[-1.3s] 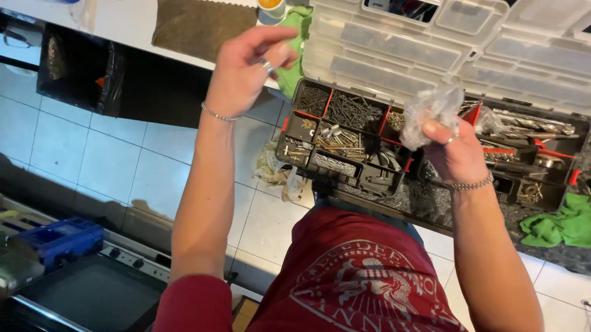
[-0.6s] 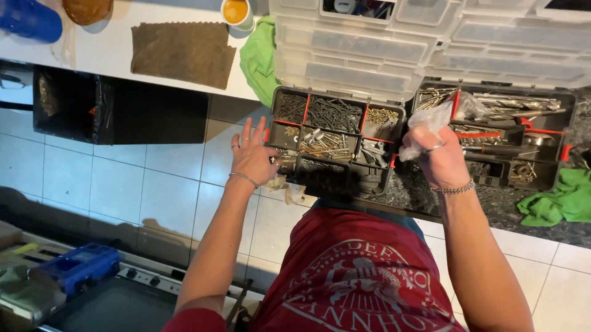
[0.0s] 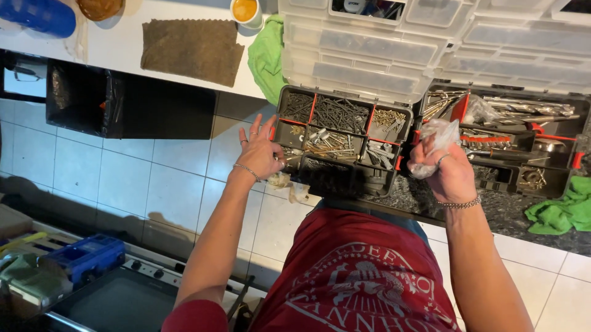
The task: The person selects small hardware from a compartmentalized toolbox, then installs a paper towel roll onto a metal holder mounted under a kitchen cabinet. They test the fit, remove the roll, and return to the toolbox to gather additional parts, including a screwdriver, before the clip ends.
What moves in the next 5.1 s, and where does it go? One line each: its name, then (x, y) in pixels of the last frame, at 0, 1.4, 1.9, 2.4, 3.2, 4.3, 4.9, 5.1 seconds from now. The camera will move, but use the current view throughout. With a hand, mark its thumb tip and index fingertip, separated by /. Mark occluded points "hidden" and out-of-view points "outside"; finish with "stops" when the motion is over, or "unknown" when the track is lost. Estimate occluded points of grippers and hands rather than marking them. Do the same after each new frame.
clear plastic bag of metal hardware: (434, 144) (434, 147) (444, 152) (444, 153) (421, 175) (413, 181) stops
metal bracket with white rollers: (319, 136) (321, 131) (308, 132) (295, 130) (311, 137) stops
left hand: (282, 164)/(283, 162) (320, 140)/(320, 135) (299, 130)/(304, 125) (284, 122)/(288, 122) (299, 135)/(305, 127) (302, 141)/(308, 131) stops
right hand: (423, 160)/(426, 153) (452, 132)/(419, 148) (467, 136)/(430, 147) (469, 136)/(427, 146) (428, 167)/(412, 147) (420, 175)/(403, 152) stops

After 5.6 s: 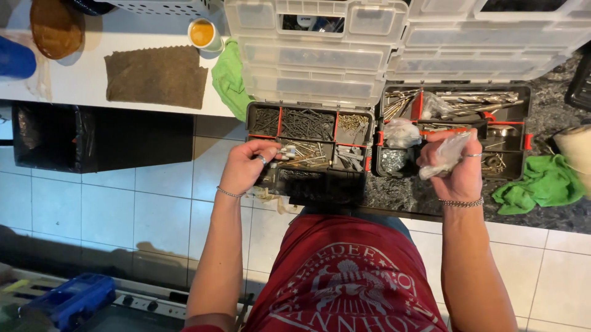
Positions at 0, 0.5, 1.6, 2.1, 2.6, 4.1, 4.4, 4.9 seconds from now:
clear plastic bag of metal hardware: (445, 155) (434, 158) (436, 163) (434, 166) (434, 166) (437, 173) (433, 173) (437, 170)
gray plastic wall plug: hidden hidden hidden hidden hidden (304, 155) (349, 159) (329, 140)
left hand: (277, 151)/(281, 145) (286, 151)/(286, 147) (339, 165)/(335, 165) (344, 157)/(354, 152) (342, 163)/(339, 160) (302, 140)/(316, 137) (350, 164)/(342, 161) (328, 145)/(329, 142)
right hand: (473, 132)/(428, 134) (464, 133)/(424, 156) (478, 144)/(433, 169) (471, 145)/(431, 171) (473, 146)/(433, 173) (480, 155)/(434, 181) (476, 154)/(430, 180) (482, 155)/(429, 176)

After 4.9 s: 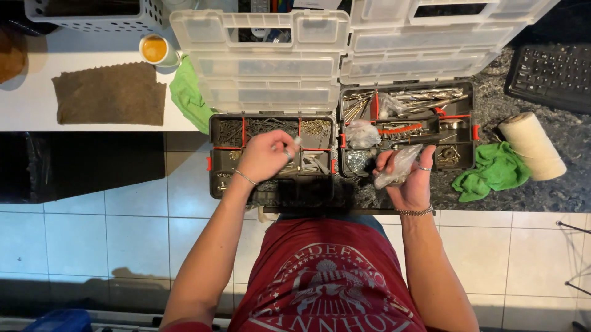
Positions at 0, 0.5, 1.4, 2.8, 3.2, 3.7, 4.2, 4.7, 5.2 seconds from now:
clear plastic bag of metal hardware: (397, 166) (377, 155) (375, 110) (328, 196) (325, 200) (323, 203) (322, 199) (322, 195) (334, 222)
gray plastic wall plug: (294, 146) (258, 151) (258, 179) (278, 160) (260, 157) (260, 163) (266, 169) (294, 159) (279, 173)
left hand: (293, 151)/(294, 148) (256, 140)/(257, 124) (260, 175)/(274, 162) (269, 157)/(276, 151) (252, 162)/(259, 150) (251, 167)/(261, 156) (256, 171)/(268, 161) (296, 161)/(297, 155) (272, 163)/(276, 152)
right hand: (436, 149)/(391, 173) (405, 142)/(375, 156) (393, 117)/(380, 91) (329, 182)/(317, 169) (322, 182)/(314, 169) (321, 181)/(310, 159) (322, 184)/(302, 153) (329, 185)/(316, 146) (343, 204)/(320, 170)

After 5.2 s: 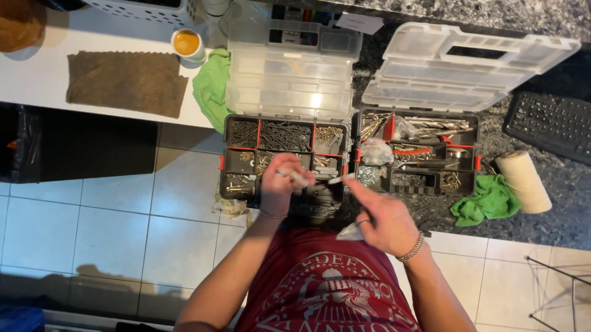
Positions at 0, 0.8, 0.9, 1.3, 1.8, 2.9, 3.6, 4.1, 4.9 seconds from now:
clear plastic bag of metal hardware: (351, 231) (273, 149) (274, 151) (277, 160) (288, 160) stops
gray plastic wall plug: (299, 179) hidden hidden hidden hidden hidden hidden hidden (356, 163)
gray plastic wall plug: (340, 179) hidden hidden hidden hidden hidden hidden hidden (452, 187)
small clear bag of gray parts: (404, 128) (404, 128) (404, 128) (404, 128) (404, 128) (404, 128) (405, 126) (472, 114) (414, 132)
left hand: (294, 168)/(298, 158) (289, 199)/(293, 213) (293, 203)/(297, 215) (299, 202)/(300, 204) (326, 210)/(326, 192) (369, 171)/(370, 161) (377, 155)/(369, 156) (375, 150)/(364, 156) (362, 171)/(363, 159)
right hand: (361, 215)/(343, 180) (287, 181)/(276, 157) (294, 187)/(277, 166) (286, 182)/(275, 158) (335, 194)/(322, 184) (378, 169)/(377, 162) (411, 129)/(409, 128) (486, 113)/(481, 113) (458, 177)/(462, 160)

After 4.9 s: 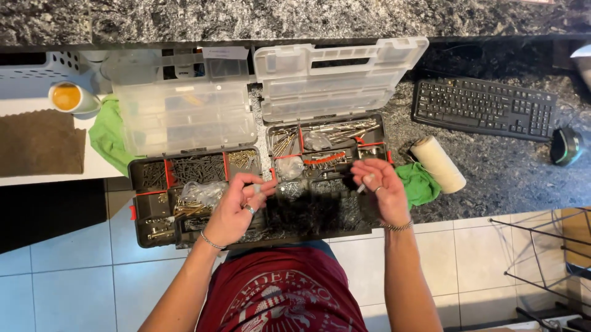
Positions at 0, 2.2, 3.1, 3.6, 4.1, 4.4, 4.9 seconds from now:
gray plastic wall plug: (256, 188) outside hidden hidden outside outside (465, 315)
cream-colored roll: (439, 165) (439, 165) (439, 165) (439, 165) (439, 165) (439, 165) (452, 155)
left hand: (263, 195)/(263, 182) outside outside outside outside outside (463, 319)/(458, 310)

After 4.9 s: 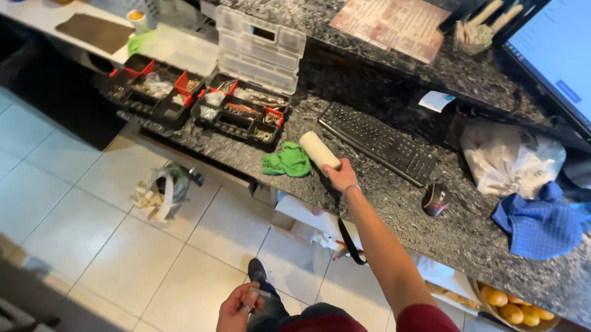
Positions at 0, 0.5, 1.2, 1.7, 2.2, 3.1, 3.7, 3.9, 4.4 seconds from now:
gray plastic wall plug: (260, 293) hidden hidden outside outside outside outside hidden hidden
cream-colored roll: (319, 152) (433, 303) outside outside hidden hidden hidden hidden hidden
left hand: (254, 293)/(259, 287) (363, 255)/(372, 257) outside outside outside outside outside unknown
right hand: (325, 169)/(337, 166) outside outside outside unknown

